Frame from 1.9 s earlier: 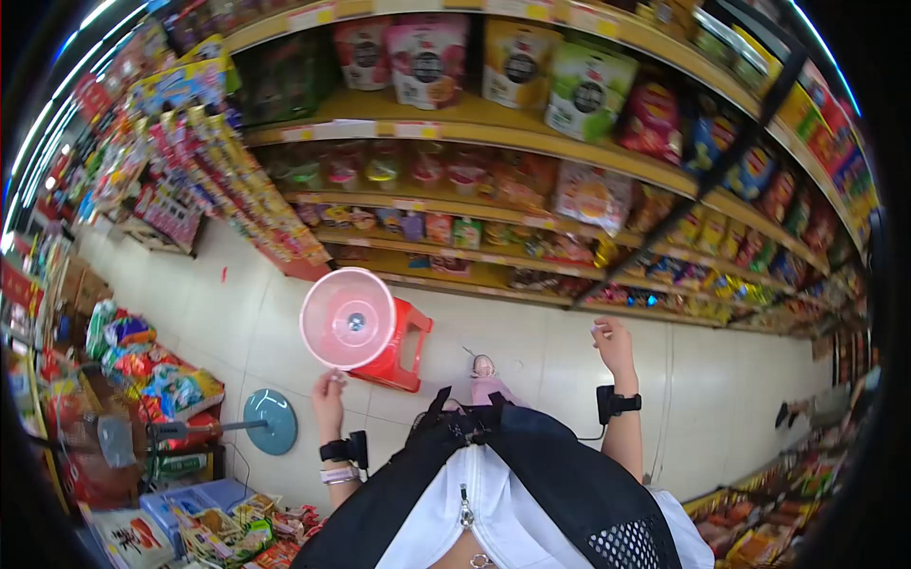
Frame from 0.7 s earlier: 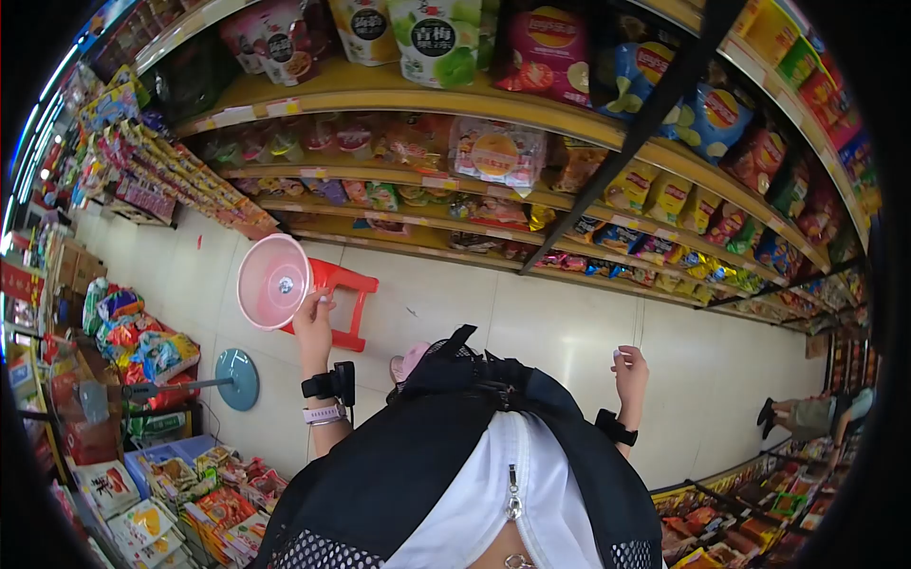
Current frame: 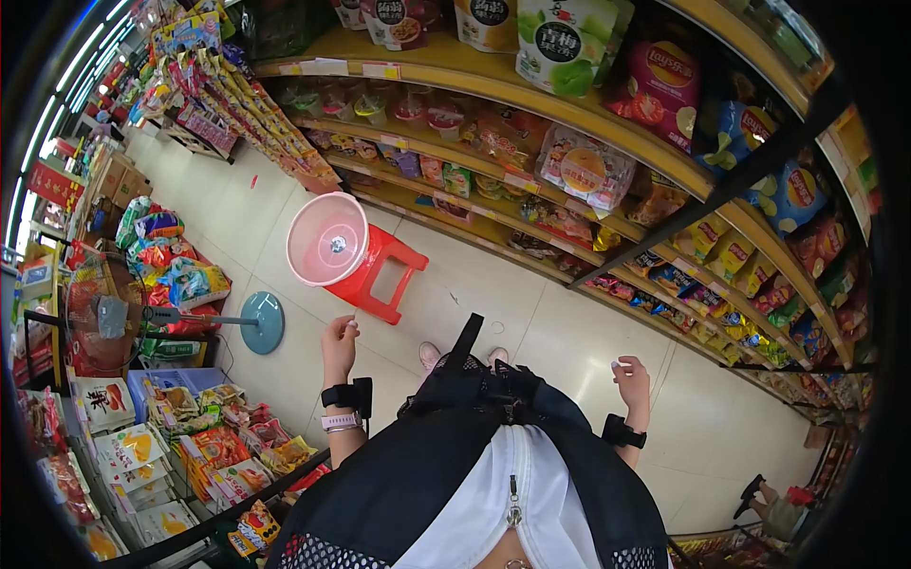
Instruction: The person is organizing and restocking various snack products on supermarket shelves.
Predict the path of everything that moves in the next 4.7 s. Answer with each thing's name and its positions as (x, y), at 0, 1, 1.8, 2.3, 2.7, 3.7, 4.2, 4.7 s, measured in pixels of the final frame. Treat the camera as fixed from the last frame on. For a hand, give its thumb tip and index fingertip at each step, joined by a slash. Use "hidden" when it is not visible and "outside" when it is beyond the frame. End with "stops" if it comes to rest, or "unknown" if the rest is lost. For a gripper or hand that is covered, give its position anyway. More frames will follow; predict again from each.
left hand: (351, 318)/(354, 311) (367, 332)/(366, 333) (366, 329)/(366, 331) (357, 332)/(358, 334) (354, 330)/(354, 332) (348, 345)/(349, 347) (376, 332)/(376, 334) (386, 351)/(385, 352)
right hand: (616, 359)/(623, 355) (588, 360)/(598, 358) (579, 409)/(590, 410) (553, 408)/(567, 408) (547, 405)/(560, 405) (544, 353)/(557, 352) (587, 370)/(596, 368) (603, 377)/(611, 375)

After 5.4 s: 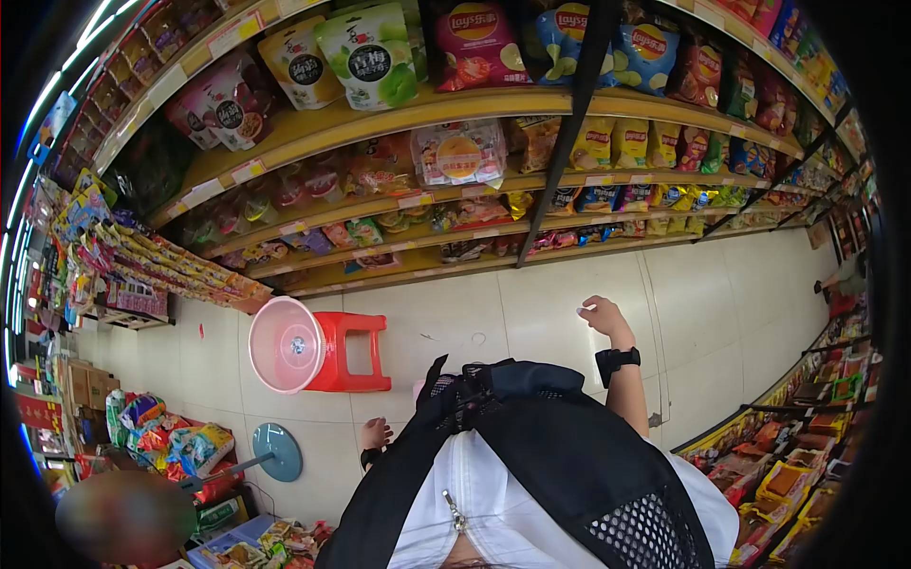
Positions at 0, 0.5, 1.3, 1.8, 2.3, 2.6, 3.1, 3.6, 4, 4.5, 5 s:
pink plastic basket: (286, 344) (286, 344) (286, 344) (286, 344) (286, 344) (286, 344) (286, 344) (286, 344) (286, 344) (291, 346) (317, 347)
red plastic stool: (349, 353) (349, 353) (349, 353) (349, 353) (349, 353) (349, 353) (349, 353) (349, 353) (349, 353) (352, 366) (386, 367)
left hand: (381, 414)/(382, 414) (382, 432)/(383, 433) (384, 451)/(384, 452) (362, 397)/(355, 398) (268, 411)/(259, 405) (277, 410)/(270, 400) (354, 396)/(352, 388) (380, 420)/(380, 421) (330, 409)/(341, 410) (325, 388)/(334, 382) (361, 387)/(365, 382)
right hand: (577, 308)/(584, 303) (565, 307)/(571, 299) (520, 291)/(523, 283) (546, 289)/(544, 286) (544, 299)/(542, 300) (549, 310)/(556, 306) (557, 334)/(566, 330) (533, 338)/(540, 333) (494, 323)/(499, 321) (535, 345)/(546, 346) (559, 348)/(567, 349)

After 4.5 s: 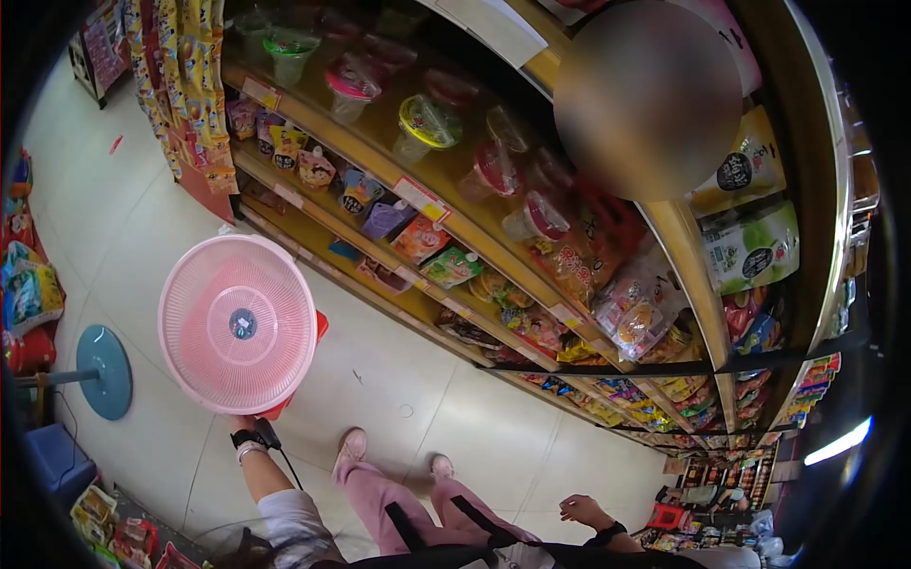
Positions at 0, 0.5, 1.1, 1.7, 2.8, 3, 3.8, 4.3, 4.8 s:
pink plastic basket: (238, 324) (288, 364) (432, 381) (489, 387) (560, 441) (563, 443) (565, 452) stops
red plastic stool: (285, 384) (334, 416) (403, 436) (429, 433) (486, 436) (492, 443) (513, 449) stops
left hand: (235, 390)/(245, 382) (292, 425)/(298, 419) (398, 451)/(391, 435) (431, 464)/(428, 450) (510, 468)/(508, 465) (512, 481)/(510, 479) (440, 498)/(434, 493) (541, 493)/(534, 491) (588, 491)/(574, 488)
right hand: (559, 502)/(560, 503) (566, 507)/(565, 507) (595, 524)/(593, 526) (531, 390)/(517, 389) (577, 464)/(574, 458) (577, 468)/(575, 462) (586, 498)/(583, 498) (607, 507)/(604, 505) (702, 442)/(701, 440)

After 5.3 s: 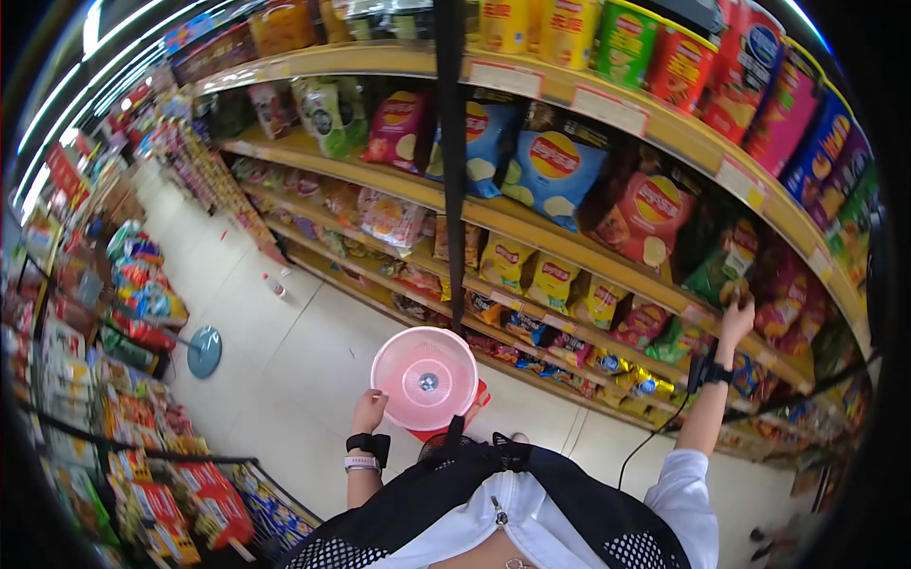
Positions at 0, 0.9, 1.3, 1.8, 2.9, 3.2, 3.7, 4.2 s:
green Lay's chip bag: (726, 263) (511, 366) (445, 404) (429, 385) stops
red Lay's chip bag: (648, 216) (648, 216) (648, 216) (648, 216) (648, 216) (663, 215) (571, 303) (433, 387)
left hand: (386, 392)/(380, 389) (491, 391)/(475, 376) (444, 406)/(428, 399) (423, 399)/(411, 393) (617, 240)/(599, 214) (642, 235)/(633, 226) (561, 341)/(543, 316) (428, 391)/(415, 396)
right hand: (739, 285)/(745, 286) (560, 348)/(560, 346) (469, 387)/(471, 385) (449, 394)/(451, 391) (684, 262)/(690, 246) (668, 249)/(679, 229) (595, 340)/(603, 310) (455, 382)/(455, 382)

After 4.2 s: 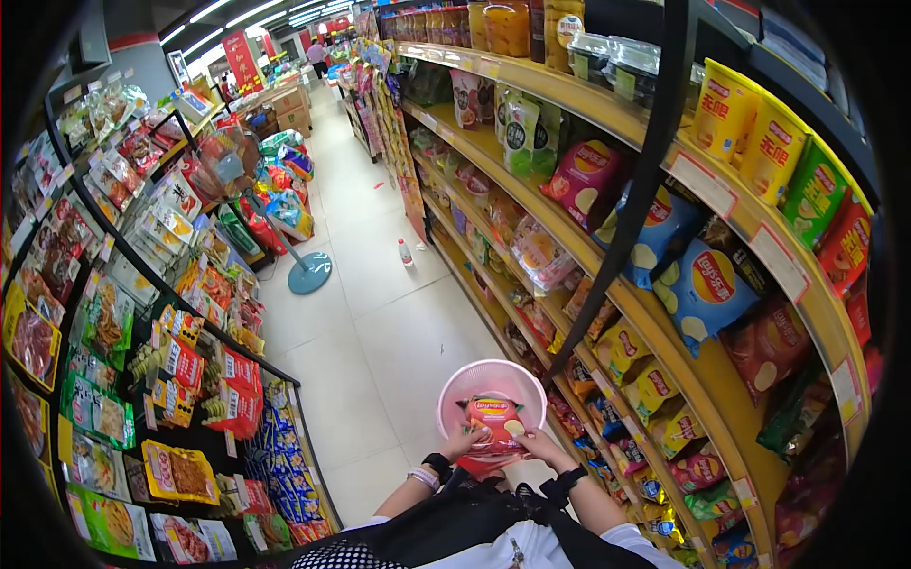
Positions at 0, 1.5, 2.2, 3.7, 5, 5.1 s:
red Lay's chip bag: (492, 421) (480, 419) (480, 420) (477, 395) stops
blue Lay's chip bag: (706, 289) (703, 283) (707, 281) (542, 435) (504, 413) (496, 406)
left hand: (486, 422)/(473, 419) (491, 457)/(483, 451) (501, 444)/(495, 439) (510, 422)/(524, 427) (523, 402)/(500, 375) (551, 395)/(539, 371)
right hand: (514, 428)/(513, 428) (713, 328)/(742, 309) (699, 309)/(711, 298) (561, 448)/(557, 451) (626, 506)/(626, 500) (659, 502)/(660, 495)

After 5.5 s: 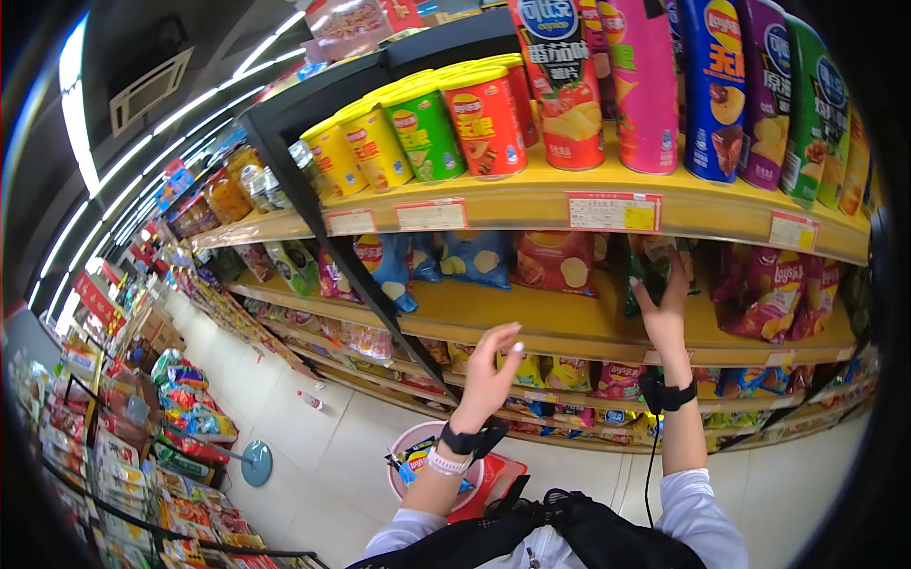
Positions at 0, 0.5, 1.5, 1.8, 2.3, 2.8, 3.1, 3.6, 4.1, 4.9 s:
blue Lay's chip bag: (419, 462) (419, 462) (419, 462) (419, 462) (419, 462) (419, 462) (419, 462) (411, 473) (417, 477) (437, 477)
green Lay's chip bag: (658, 270) (655, 276) (649, 268) (637, 272) (630, 274) (651, 294) (589, 342) (443, 449) (431, 449) (458, 447)
left hand: (516, 343)/(512, 326) (584, 303)/(562, 266) (554, 309)/(528, 274) (566, 321)/(551, 293) (558, 327)/(552, 306) (543, 400)/(538, 382) (512, 424)/(520, 411) (432, 475)/(420, 467) (435, 499)/(422, 484) (444, 357)/(444, 342)
right hand: (640, 280)/(670, 250) (644, 280)/(691, 261) (659, 275)/(691, 267) (655, 276)/(683, 273) (657, 277)/(672, 275) (692, 307)/(691, 299) (637, 350)/(631, 344) (463, 438)/(473, 431) (457, 463)/(455, 448) (509, 360)/(512, 348)

